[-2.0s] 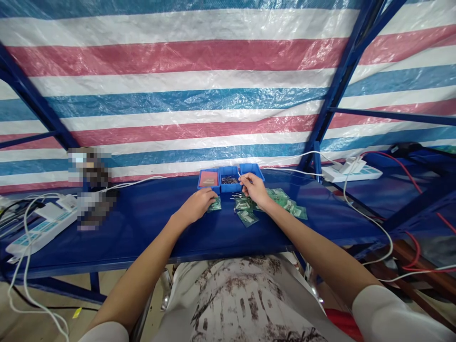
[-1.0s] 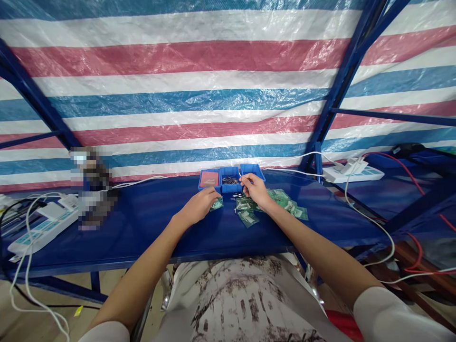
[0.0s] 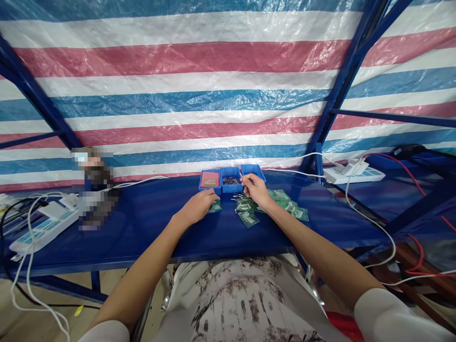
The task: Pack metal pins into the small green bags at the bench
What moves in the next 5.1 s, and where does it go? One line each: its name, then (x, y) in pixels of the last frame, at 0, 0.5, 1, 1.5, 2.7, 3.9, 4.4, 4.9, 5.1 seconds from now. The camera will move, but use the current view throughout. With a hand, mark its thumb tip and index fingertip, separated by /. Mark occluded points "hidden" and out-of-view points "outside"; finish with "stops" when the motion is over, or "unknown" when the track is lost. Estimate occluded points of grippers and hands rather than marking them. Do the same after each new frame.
small green bag: (215, 204) (214, 201) (216, 201) (217, 202) (220, 204) (222, 197) (225, 192) (230, 187) (232, 186)
right hand: (241, 176)/(241, 181) (239, 178)/(242, 181) (238, 178)/(239, 182) (236, 181)/(240, 182) (226, 198)/(228, 200) (224, 201)/(229, 200) (226, 195)/(236, 197) (230, 189)/(238, 190) (232, 186)/(241, 189)

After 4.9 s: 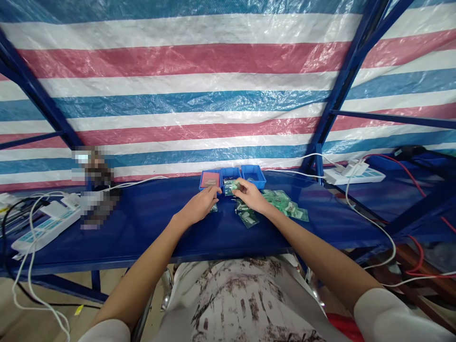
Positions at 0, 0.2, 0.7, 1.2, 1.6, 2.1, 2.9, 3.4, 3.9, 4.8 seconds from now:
small green bag: (230, 187) (232, 186) (234, 189) (236, 182) (236, 182) (234, 182) (238, 177) (236, 182) (231, 187) (223, 193)
right hand: (231, 190)/(238, 190) (232, 187)/(241, 189) (235, 183)/(247, 189) (237, 181)/(240, 179) (242, 178)/(238, 180) (238, 181)/(238, 180) (239, 177)/(243, 184) (238, 179)/(242, 185) (233, 186)/(231, 184) (228, 192)/(233, 197)

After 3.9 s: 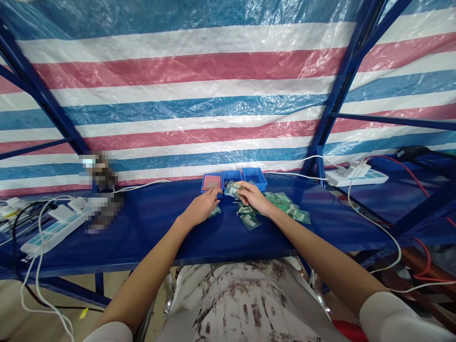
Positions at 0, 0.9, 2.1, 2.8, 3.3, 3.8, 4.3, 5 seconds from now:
small green bag: (232, 190) (225, 196) (226, 198) (225, 196) stops
left hand: (218, 201)/(223, 194) (225, 199)/(220, 202) (227, 205)/(224, 192) (221, 196)/(223, 197) (221, 196)/(227, 189) (223, 197)/(224, 191) (222, 197)/(222, 198) (224, 200)/(221, 202)
right hand: (234, 189)/(232, 187) (230, 195)/(235, 200) (230, 193)/(230, 189) (229, 199)/(229, 196) (227, 200)/(231, 199) (227, 198)/(235, 201) stops

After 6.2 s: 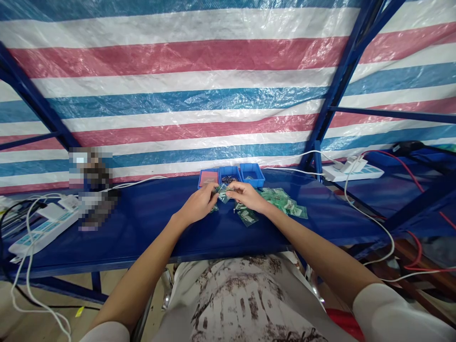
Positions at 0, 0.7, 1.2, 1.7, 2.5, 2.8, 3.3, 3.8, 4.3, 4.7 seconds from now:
left hand: (219, 195)/(222, 189) (217, 199)/(222, 183) (221, 196)/(223, 182) (220, 196)/(225, 183) (222, 203)/(227, 185) (226, 208)/(226, 187) (225, 205)/(224, 188) (223, 202)/(222, 185) stops
right hand: (226, 192)/(229, 197) (228, 191)/(231, 195) (226, 193)/(228, 196) (225, 195)/(227, 197) (228, 190)/(226, 188) (228, 190)/(226, 188) (227, 189)/(227, 187) (229, 187)/(229, 185) stops

